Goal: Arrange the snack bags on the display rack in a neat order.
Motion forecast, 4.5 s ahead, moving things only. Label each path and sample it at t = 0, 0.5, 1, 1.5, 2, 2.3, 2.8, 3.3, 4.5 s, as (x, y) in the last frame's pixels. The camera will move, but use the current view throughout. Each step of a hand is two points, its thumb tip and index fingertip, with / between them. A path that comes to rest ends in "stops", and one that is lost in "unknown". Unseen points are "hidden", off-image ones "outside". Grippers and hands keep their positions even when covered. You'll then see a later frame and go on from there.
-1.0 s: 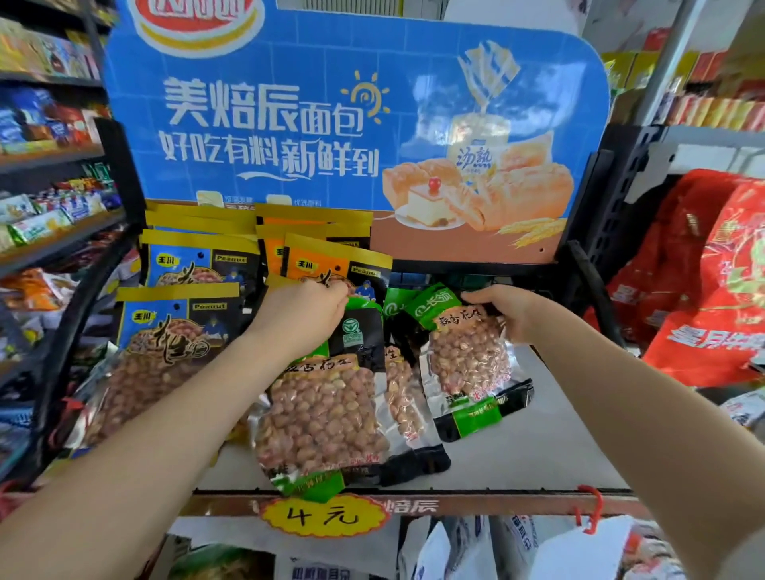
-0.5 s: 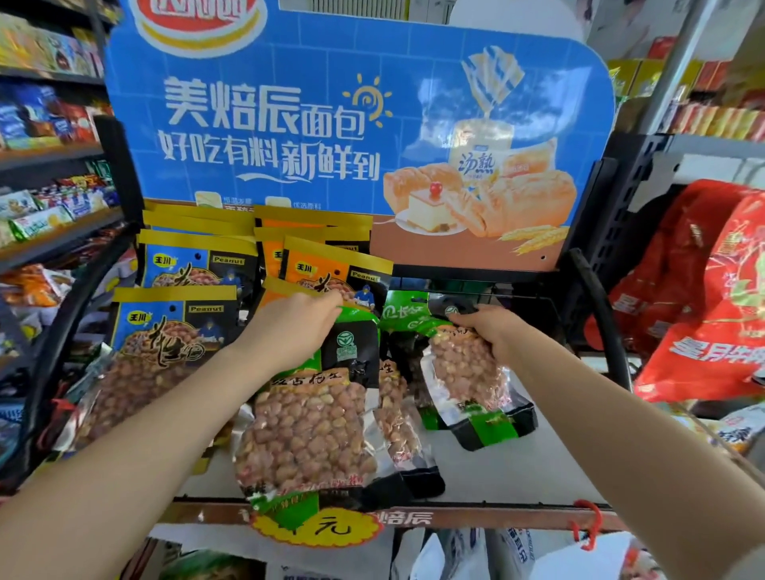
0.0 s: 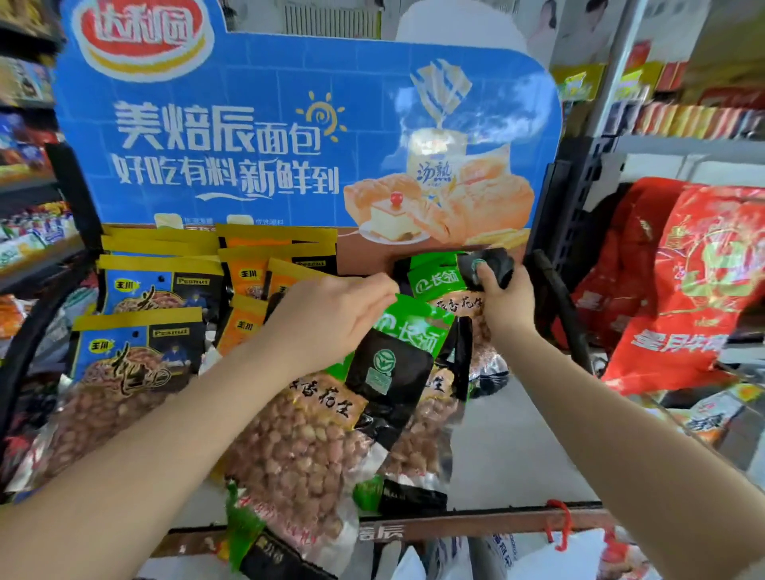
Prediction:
green and black peanut bag: (320, 431) (435, 382) (423, 403) (439, 394) (454, 408) (452, 389) (461, 403) (471, 407) (478, 402)
green and black peanut bag: (428, 419) (499, 350) (491, 350) (470, 299) (476, 308) (484, 295) (476, 307) (492, 311) (505, 309)
green and black peanut bag: (471, 317) (445, 337) (416, 359) stops
left hand: (389, 297)/(387, 299) (454, 277)/(452, 269) (407, 329)/(376, 283) (433, 395)/(423, 388) (458, 377)/(444, 356) (450, 333)/(431, 298) (476, 413)/(452, 368) (477, 435)/(455, 389) (466, 398)/(445, 381)
right hand: (485, 262)/(513, 259) (506, 239)/(483, 259) (490, 308)/(535, 277) (473, 289)/(476, 285) (495, 310)/(505, 303) (479, 322)/(500, 294) (454, 289)/(457, 262) (438, 243)/(441, 253) (470, 266)/(448, 249)

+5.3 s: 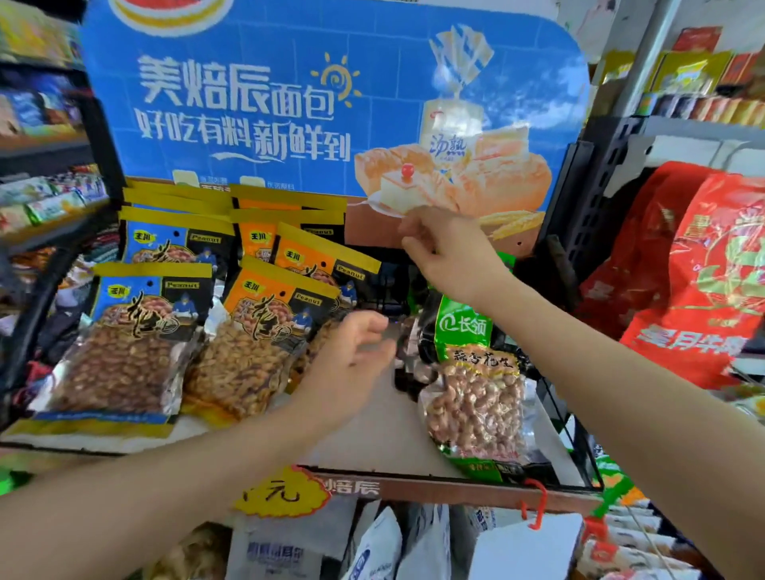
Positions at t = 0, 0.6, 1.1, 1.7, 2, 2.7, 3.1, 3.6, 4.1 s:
green and black peanut bag: (485, 284) (471, 280) (471, 280) (471, 280) (471, 280) (471, 280) (471, 280) (484, 267) (453, 273)
orange and black peanut bag: (253, 344) (278, 327) (300, 349) (311, 344) (314, 348) (304, 338) stops
orange and black peanut bag: (325, 287) (307, 242) (296, 253) (289, 245) (296, 244) (318, 249) stops
left hand: (392, 338)/(389, 314) (254, 370)/(234, 293) (283, 371)/(241, 305) (302, 326)/(238, 276) (317, 321)/(265, 262) (360, 395)/(369, 322) (477, 437)/(425, 332) (446, 415)/(405, 325) (443, 425)/(411, 345)
right hand: (407, 236)/(402, 231) (346, 254)/(347, 259) (321, 256)/(331, 258) (314, 232)/(290, 196) (329, 230)/(300, 203) (468, 243)/(457, 241) (475, 368)/(470, 295) (475, 291)/(479, 281) (451, 247)/(437, 241)

